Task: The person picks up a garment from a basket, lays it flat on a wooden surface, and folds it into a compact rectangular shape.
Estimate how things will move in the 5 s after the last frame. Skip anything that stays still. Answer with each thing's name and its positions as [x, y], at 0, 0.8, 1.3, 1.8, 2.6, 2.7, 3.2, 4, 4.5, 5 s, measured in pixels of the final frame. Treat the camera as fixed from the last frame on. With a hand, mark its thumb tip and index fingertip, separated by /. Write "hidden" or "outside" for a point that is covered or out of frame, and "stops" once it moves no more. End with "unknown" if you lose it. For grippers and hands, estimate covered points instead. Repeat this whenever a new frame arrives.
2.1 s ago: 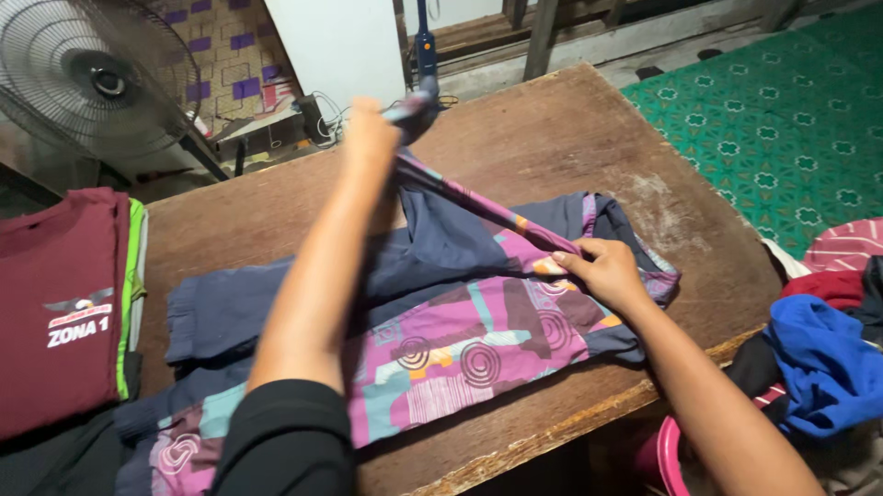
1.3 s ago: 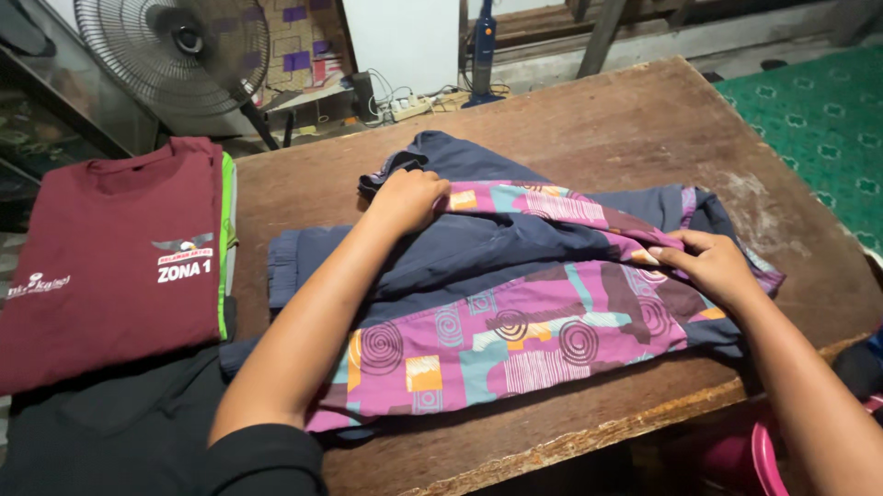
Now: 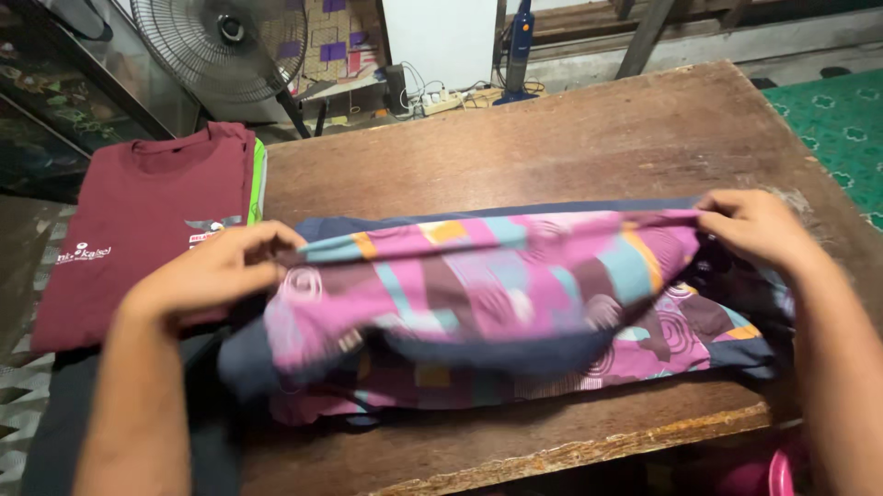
navy jacket with pink patterned sleeves: [510, 303] [513, 294] [513, 295] [512, 288] [525, 285] [526, 285] [525, 284] [525, 287] [537, 293] [543, 291]
left hand: [281, 283]/[303, 268] [424, 275]/[412, 227] [421, 273]/[411, 226] [335, 301]/[355, 241] [351, 262]/[351, 221] [349, 267]/[352, 223] [343, 250]/[343, 227] [319, 291]/[269, 254] [330, 307]/[290, 278] [329, 306]/[295, 284]
right hand: [703, 223]/[702, 225] [468, 263]/[472, 206] [609, 222]/[637, 181] [627, 232]/[619, 190] [630, 231]/[612, 208] [629, 231]/[612, 208] [632, 225]/[623, 213] [597, 232]/[592, 198] [510, 297]/[497, 244] [507, 298]/[497, 248]

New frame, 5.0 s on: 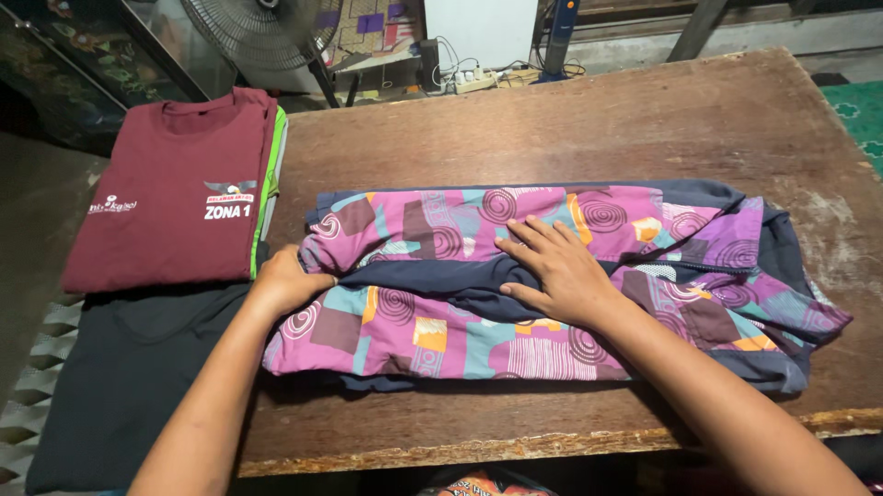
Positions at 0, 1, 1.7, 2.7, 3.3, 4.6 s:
navy jacket with pink patterned sleeves: [545, 287] [572, 283] [663, 283] [658, 268] [660, 269] [661, 285]
left hand: [332, 282]/[303, 259] [409, 223]/[417, 217] [714, 241]/[704, 222] [563, 154]/[566, 154] [567, 164]/[562, 164] [602, 169]/[571, 163]
right hand: [505, 291]/[500, 240] [634, 220]/[609, 190] [786, 305]/[780, 282] [771, 176]/[787, 178] [794, 172]/[814, 189] [790, 368]/[789, 406]

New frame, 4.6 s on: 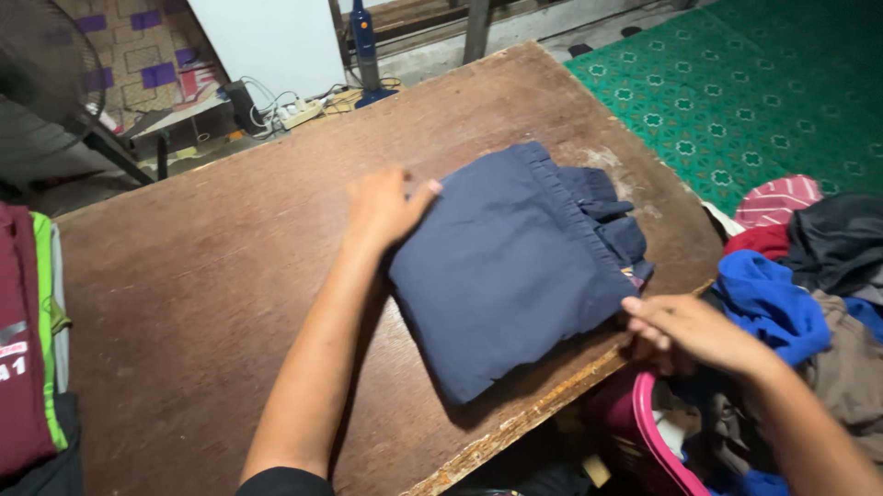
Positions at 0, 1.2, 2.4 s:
navy jacket with pink patterned sleeves: [513, 269] [478, 298] outside
left hand: [427, 182]/[401, 183] [415, 253]/[423, 240] outside
right hand: [626, 301]/[638, 329] [526, 258]/[517, 267] outside

